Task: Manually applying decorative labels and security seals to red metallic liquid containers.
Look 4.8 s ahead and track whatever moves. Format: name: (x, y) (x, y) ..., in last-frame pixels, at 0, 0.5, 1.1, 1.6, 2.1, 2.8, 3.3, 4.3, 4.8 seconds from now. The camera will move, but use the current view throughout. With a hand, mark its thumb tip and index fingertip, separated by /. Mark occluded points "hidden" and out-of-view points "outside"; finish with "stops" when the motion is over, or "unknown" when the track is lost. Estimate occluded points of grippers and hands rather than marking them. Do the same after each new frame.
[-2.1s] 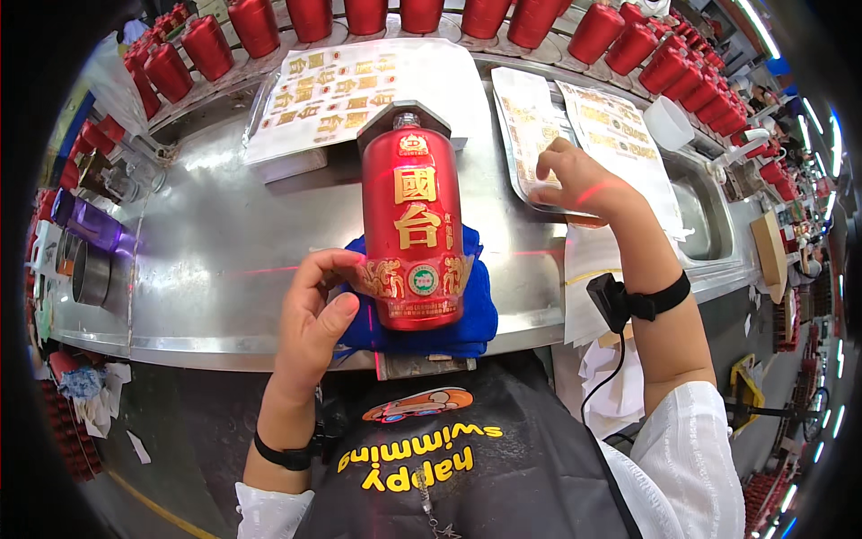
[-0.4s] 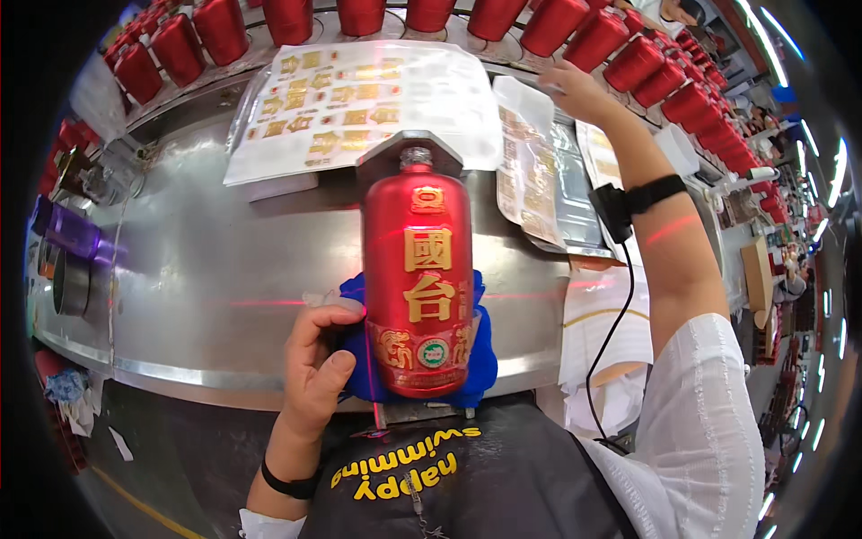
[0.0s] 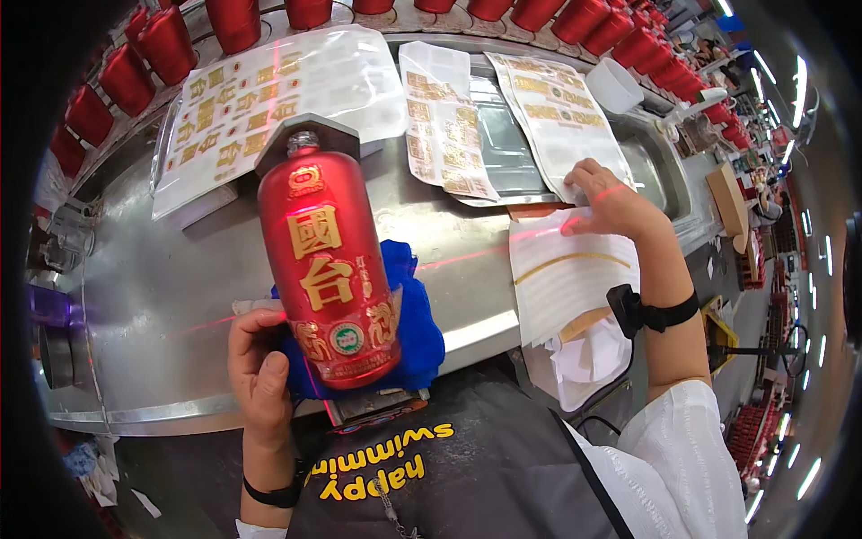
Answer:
white plastic cup: (614, 86) (614, 86) (614, 86) (614, 86) (615, 89) (631, 163) (634, 128) (613, 102) (455, 20)
left hand: (282, 363)/(277, 315) (283, 360)/(275, 315) (287, 359)/(280, 316) (283, 357)/(273, 313) (270, 369)/(268, 325) (267, 361)/(266, 320) (278, 364)/(273, 316) (294, 369)/(290, 325) (316, 364)/(301, 323)
right hand: (569, 226)/(573, 190) (566, 214)/(570, 184) (591, 163)/(587, 157) (554, 195)/(547, 179) (616, 100)/(622, 104) (635, 181)/(645, 168) (650, 159)/(660, 144) (627, 127)/(630, 107) (510, 50)/(512, 23)

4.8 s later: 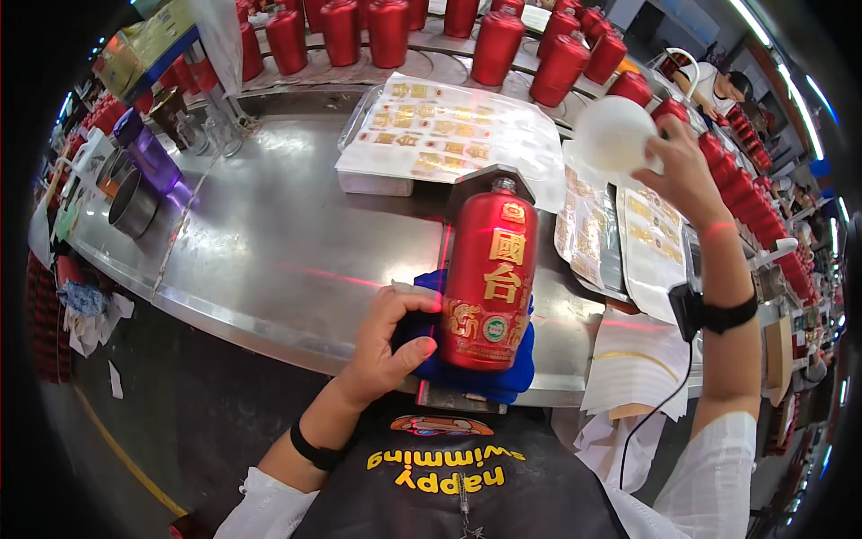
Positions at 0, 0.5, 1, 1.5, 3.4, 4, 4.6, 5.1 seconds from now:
white plastic cup: (613, 137) (527, 88) (572, 107) (646, 192) (645, 199) (690, 225) (705, 286) (705, 280)
large sheet of gold character decals: (455, 136) (455, 136) (455, 136) (455, 135) (439, 136) (426, 133) stops
left hand: (437, 345)/(433, 311) (445, 353)/(440, 316) (433, 344)/(432, 308) (338, 153)/(337, 166) (348, 108)/(349, 109) (471, 133)/(496, 132) (496, 143)/(518, 139) (526, 154)/(526, 147)
right hand: (644, 175)/(651, 155) (565, 121)/(560, 97) (606, 147)/(608, 127) (659, 231)/(674, 221) (660, 243)/(677, 234) (695, 244)/(709, 242) (708, 309)/(716, 290) (708, 298)/(717, 292)

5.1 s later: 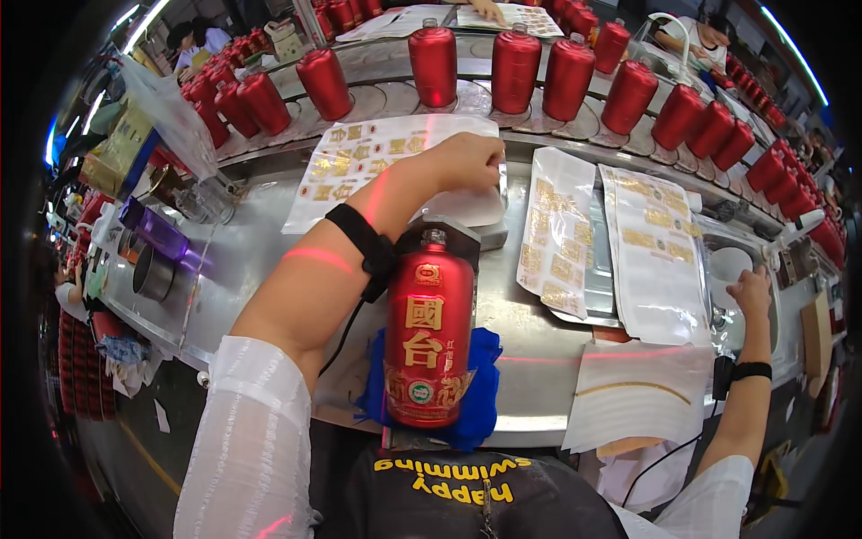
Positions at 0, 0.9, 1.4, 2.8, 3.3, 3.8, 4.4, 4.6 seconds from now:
gold dragon decal strip with green seal: (420, 392) (420, 392) (420, 392) (420, 392) (422, 389) (433, 376) (425, 381) (423, 383)
white plastic cup: (729, 274) (682, 171) (417, 148) (721, 212) (717, 252) (677, 390) stops
left hand: (490, 177)/(491, 169) (400, 190)/(404, 184) (354, 221)/(357, 211) (364, 363)/(361, 324) (428, 426)/(382, 333) (436, 412)/(387, 324) (405, 371)/(386, 297) (407, 369)/(392, 296)
right hand: (733, 294)/(743, 285) (717, 204)/(732, 190) (520, 153)/(518, 125) (721, 209)/(735, 215) (724, 261)/(714, 228) (484, 387)/(481, 353) (504, 405)/(523, 398) (509, 410)/(526, 404)

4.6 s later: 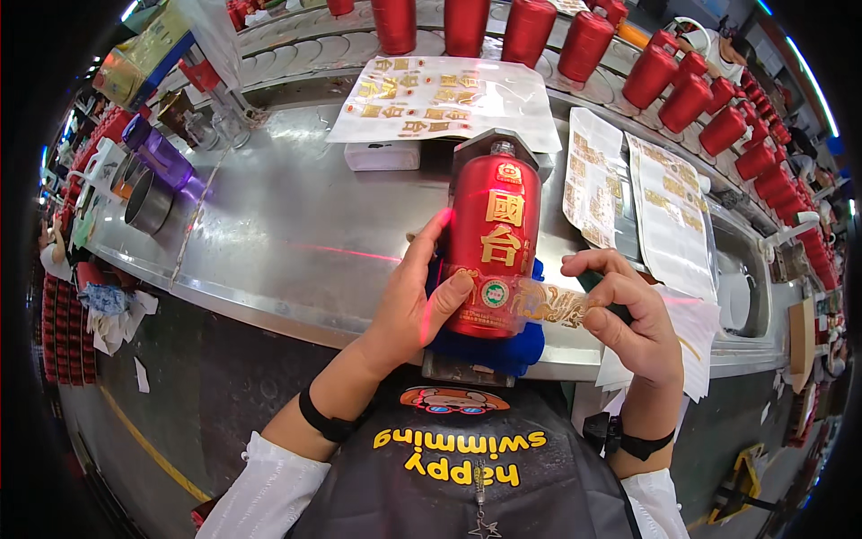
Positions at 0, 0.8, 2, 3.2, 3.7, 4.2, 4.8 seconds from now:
red bottle with gold characters: (493, 243) (498, 244) (475, 246) (494, 244) stops
gold dragon decal strip with green seal: (494, 294) (502, 295) (635, 176) (492, 309) (497, 293) stops
left hand: (474, 281)/(450, 211) (478, 353)/(449, 221) (473, 334)/(433, 235) (460, 299)/(449, 302) (465, 275)/(449, 279) stops
right hand: (581, 323)/(591, 320) (576, 313)/(582, 314) (651, 155)/(657, 157) (575, 306)/(582, 307) (565, 301)/(570, 304) (563, 299)/(567, 304) (558, 297)/(564, 303)

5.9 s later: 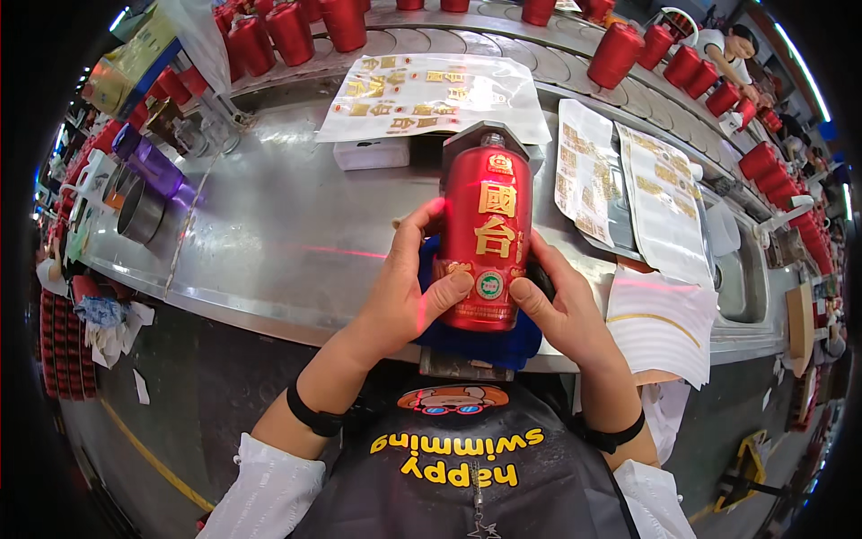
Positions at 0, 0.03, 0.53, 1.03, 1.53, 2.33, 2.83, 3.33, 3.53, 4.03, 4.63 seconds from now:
gold dragon decal strip with green seal: (489, 284) (489, 285) (490, 284) (489, 282) (491, 285) (503, 281) (500, 282) (478, 281) (465, 281) stops
green scraper card: (539, 278) (538, 278) (541, 281) (539, 284) (485, 336) (542, 307) (557, 294) (571, 281) hidden hidden hidden
left hand: (477, 282)/(444, 205) (476, 281)/(443, 205) (473, 302)/(442, 206) (470, 299)/(442, 204) (469, 327)/(431, 223) (455, 266)/(445, 213) (473, 328)/(458, 257) (490, 321)/(448, 222) (485, 333)/(445, 228) (489, 334)/(439, 225) (489, 334)/(438, 225)
right hand: (512, 284)/(524, 228) (511, 285)/(524, 229) (509, 297)/(526, 228) (501, 314)/(527, 222) (510, 347)/(495, 325) (542, 289)/(542, 280) unknown

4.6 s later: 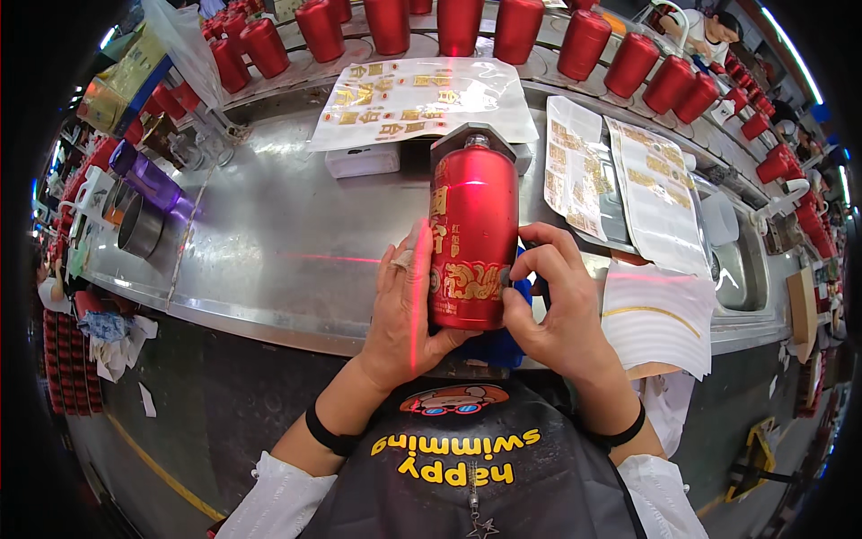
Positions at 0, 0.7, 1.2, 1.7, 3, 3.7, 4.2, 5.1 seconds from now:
gold dragon decal strip with green seal: (455, 282) (455, 281) (455, 280) (469, 281) (476, 282) (471, 282) (478, 282) (485, 281)
green scraper card: hidden hidden hidden hidden hidden (558, 288) (546, 265) (544, 305)
left hand: (483, 333)/(427, 228) (483, 334)/(427, 229) (481, 331)/(422, 227) (456, 271)/(426, 205) (469, 263)/(433, 204) (485, 342)/(446, 246) (485, 333)/(480, 253) (480, 333)/(485, 254)
right hand: (509, 296)/(520, 275) (513, 294)/(522, 273) (512, 295)/(520, 280) (510, 294)/(521, 288) (512, 278)/(521, 281) (566, 271)/(570, 245) (539, 267)/(554, 248) (542, 288)/(541, 280)

